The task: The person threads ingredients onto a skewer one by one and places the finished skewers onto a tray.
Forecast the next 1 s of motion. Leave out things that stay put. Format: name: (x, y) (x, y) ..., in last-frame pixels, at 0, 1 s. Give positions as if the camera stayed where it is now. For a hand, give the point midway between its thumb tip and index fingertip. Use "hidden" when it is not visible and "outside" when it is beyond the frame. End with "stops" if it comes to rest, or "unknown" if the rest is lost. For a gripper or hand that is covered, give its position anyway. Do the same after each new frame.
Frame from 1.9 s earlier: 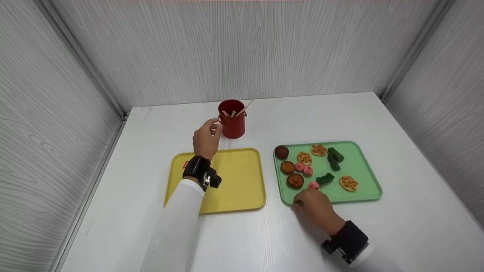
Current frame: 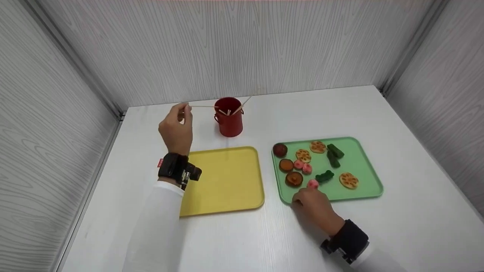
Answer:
wooden skewer: (210, 107) (216, 92)
left hand: (186, 102) (186, 115)
right hand: (293, 199) (283, 182)

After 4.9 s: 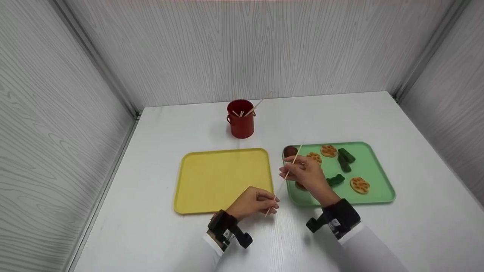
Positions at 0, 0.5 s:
wooden skewer: (285, 178) (275, 175)
right hand: (282, 159) (299, 158)

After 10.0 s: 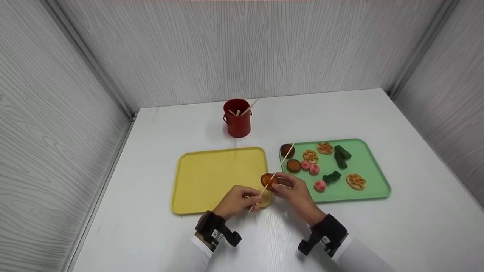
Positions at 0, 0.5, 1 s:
right hand: (270, 177) (279, 165) (290, 156)

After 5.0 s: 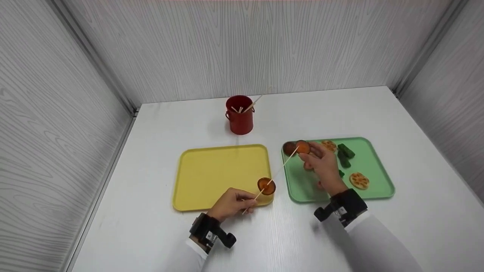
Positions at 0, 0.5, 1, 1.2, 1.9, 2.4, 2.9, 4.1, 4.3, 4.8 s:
brown mushroom cap: (302, 148) (303, 149) (303, 149) (302, 150) (298, 151) (298, 151) (300, 151) (279, 165) stops
left hand: (254, 198) (255, 200) (255, 201) (255, 201) (254, 200) (255, 200) (256, 199) (262, 189) stops
right hand: (301, 143) (300, 143) (301, 144) (300, 145) (296, 146) (296, 148) (298, 149) (277, 162) (276, 162) (281, 156)

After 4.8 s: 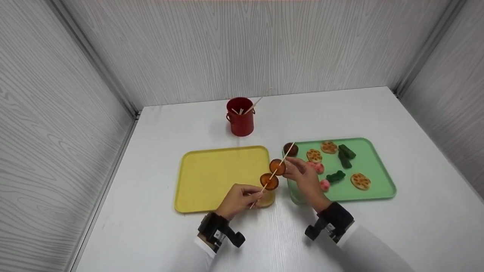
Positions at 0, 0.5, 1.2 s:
right hand: (282, 158) (294, 149) (293, 145)

